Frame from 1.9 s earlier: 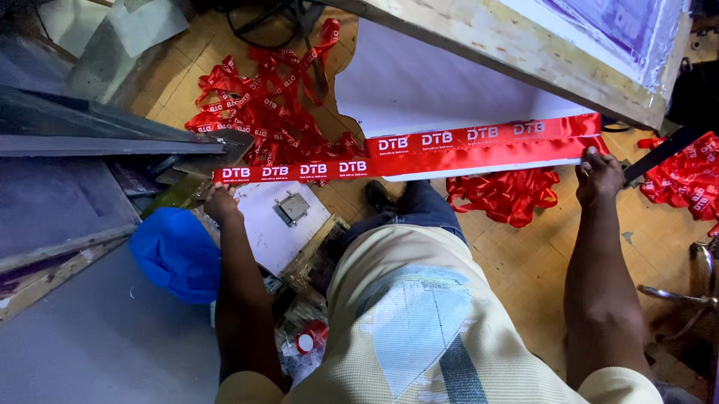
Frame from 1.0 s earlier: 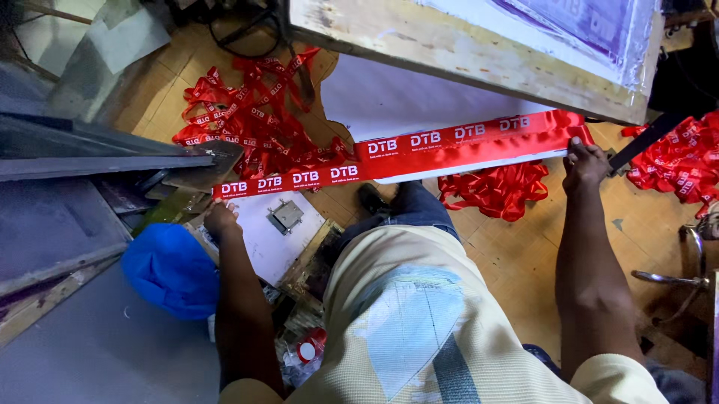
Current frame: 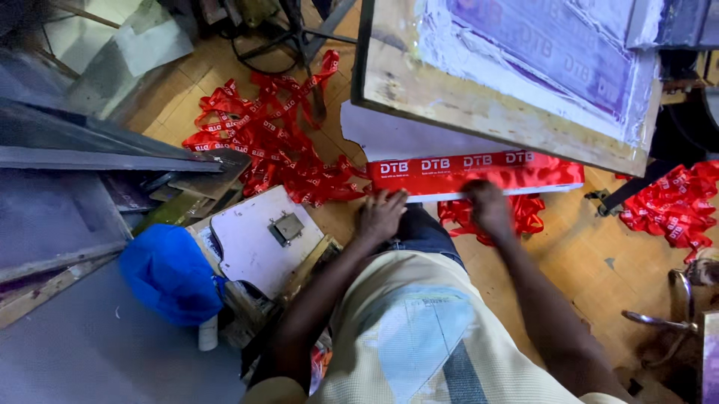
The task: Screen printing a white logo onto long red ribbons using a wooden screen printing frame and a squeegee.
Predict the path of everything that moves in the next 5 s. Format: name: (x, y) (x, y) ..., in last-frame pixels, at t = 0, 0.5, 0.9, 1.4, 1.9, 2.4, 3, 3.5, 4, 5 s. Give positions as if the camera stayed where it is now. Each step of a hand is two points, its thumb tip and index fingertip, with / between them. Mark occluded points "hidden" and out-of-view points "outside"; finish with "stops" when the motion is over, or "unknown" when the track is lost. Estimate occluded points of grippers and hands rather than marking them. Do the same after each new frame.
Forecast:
red satin ribbon: (472, 162) (457, 159) (458, 163) (460, 162) (462, 164) (475, 163) (492, 164) (422, 173) (406, 173) (407, 173)
left hand: (402, 210)/(408, 192) (349, 174)/(359, 182) (352, 172)/(360, 169) (366, 177)/(368, 180) (366, 182)/(367, 184) (367, 174)/(372, 180) (321, 171)/(317, 166) (228, 196)/(228, 193) (205, 191)/(211, 191) (215, 190)/(218, 195)
right hand: (462, 201)/(462, 191) (586, 167)/(543, 171) (592, 154)/(565, 167) (556, 152)/(553, 168) (584, 144)/(563, 154) (590, 149)/(598, 158) (668, 171)/(669, 160) (582, 164)/(585, 165) (561, 156)/(565, 168) (561, 156)/(570, 174)

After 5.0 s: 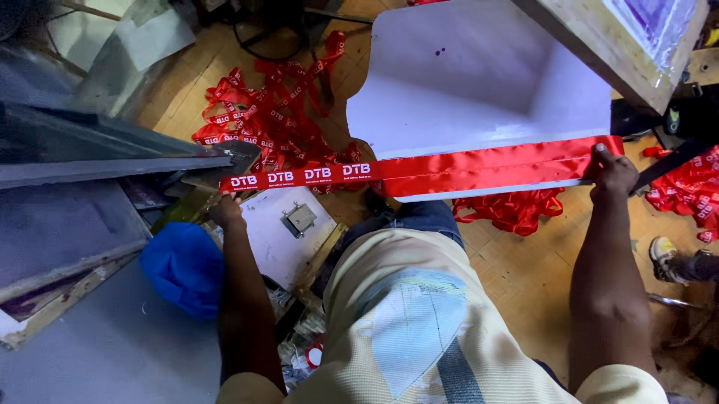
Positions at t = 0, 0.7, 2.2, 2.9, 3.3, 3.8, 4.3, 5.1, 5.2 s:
red satin ribbon: (427, 166) (438, 166) (500, 158) hidden hidden hidden hidden hidden hidden
wooden screen printing frame: (629, 31) (629, 31) outside (553, 16) (504, 100) (470, 116) (475, 120) (467, 120) (464, 118)
dark-handled squeegee: outside outside outside outside outside (585, 90) (486, 92) (522, 128) (553, 145)
left hand: (227, 191)/(231, 195) (249, 188)/(255, 192) (395, 196)/(385, 211) (339, 170)/(353, 189) (355, 199)/(349, 221) (350, 197)/(352, 212) (353, 189)/(358, 206) stops
right hand: (598, 141)/(608, 162) (597, 140)/(621, 156) (560, 81)/(606, 68) (539, 216)/(577, 190) (567, 200)/(565, 207) (588, 75)/(612, 76) (486, 88)/(497, 90) (529, 128)/(527, 118) (558, 147)/(557, 136)

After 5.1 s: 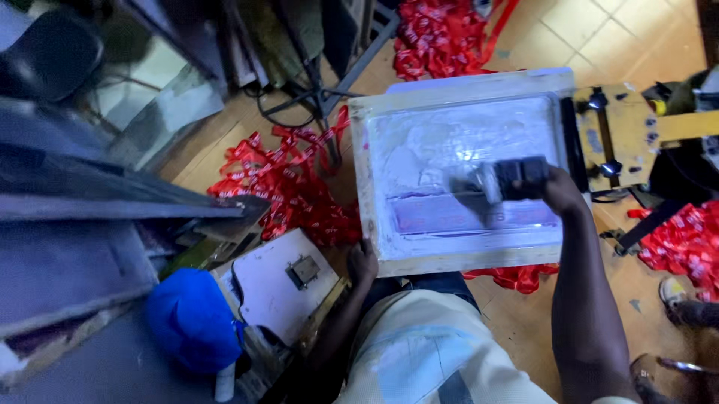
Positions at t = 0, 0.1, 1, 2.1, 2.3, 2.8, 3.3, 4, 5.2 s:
wooden screen printing frame: (466, 174) (463, 173) (468, 168) (467, 169) (459, 173) (462, 167) (465, 171) (458, 172) (477, 156)
dark-handled squeegee: (515, 180) (546, 193) (564, 195) (365, 211) (442, 206) (557, 197) (436, 200) (478, 198) (600, 127)
left hand: (365, 232)/(369, 245) (365, 234)/(368, 245) (368, 231)/(372, 244) (375, 244)/(372, 249) (366, 235)/(370, 248) (367, 233)/(372, 241) (368, 231)/(374, 242) (366, 230)/(370, 247) (377, 248)/(369, 276)
right hand: (521, 180)/(518, 172) (547, 197)/(545, 188) (547, 208)/(549, 200) (386, 228)/(392, 219) (461, 219)/(467, 218) (560, 198)/(577, 206) (451, 219)/(457, 216) (486, 201)/(500, 196) (460, 277)/(471, 278)

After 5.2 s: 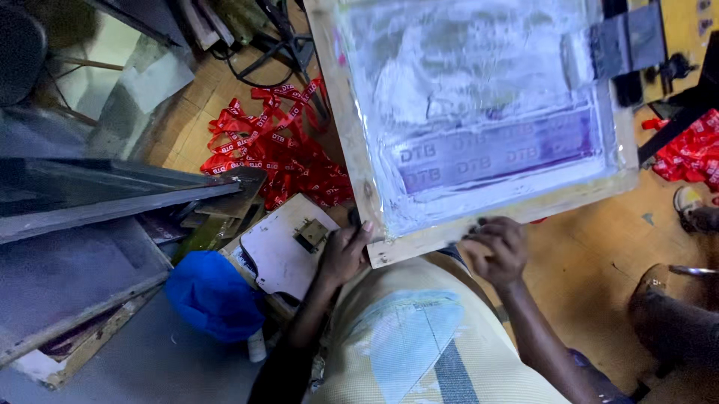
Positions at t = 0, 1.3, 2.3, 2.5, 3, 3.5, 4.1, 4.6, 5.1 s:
red satin ribbon: hidden (509, 191) (509, 191) (509, 191) (516, 193) (522, 195) (528, 202) (558, 204) (534, 211)
wooden screen printing frame: (472, 101) (523, 70) (603, 69) stops
left hand: (372, 220)/(368, 248) (406, 218)/(415, 220) (411, 226)/(417, 222) (415, 228)/(417, 225) (423, 233)/(423, 230) (424, 240)/(427, 238) (429, 247)/(430, 246) (440, 243)/(441, 253) (354, 279)/(347, 276)
right hand: (462, 238)/(475, 237) (562, 149)/(561, 148) (590, 167)/(593, 167) (583, 177)/(590, 178) (642, 143)/(612, 148) (638, 153)/(633, 155) (651, 163)/(648, 159) (700, 170)/(696, 164) outside

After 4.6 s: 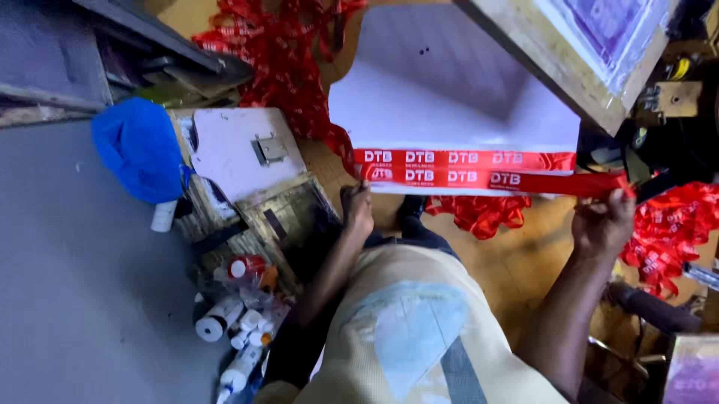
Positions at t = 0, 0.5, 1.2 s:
red satin ribbon: (483, 180) (460, 178) (416, 180)
left hand: (367, 181)/(363, 190) (270, 177)/(267, 174) (228, 182)/(230, 181)
right hand: (613, 194)/(614, 190) (655, 189)/(659, 198) (575, 187)/(583, 200)

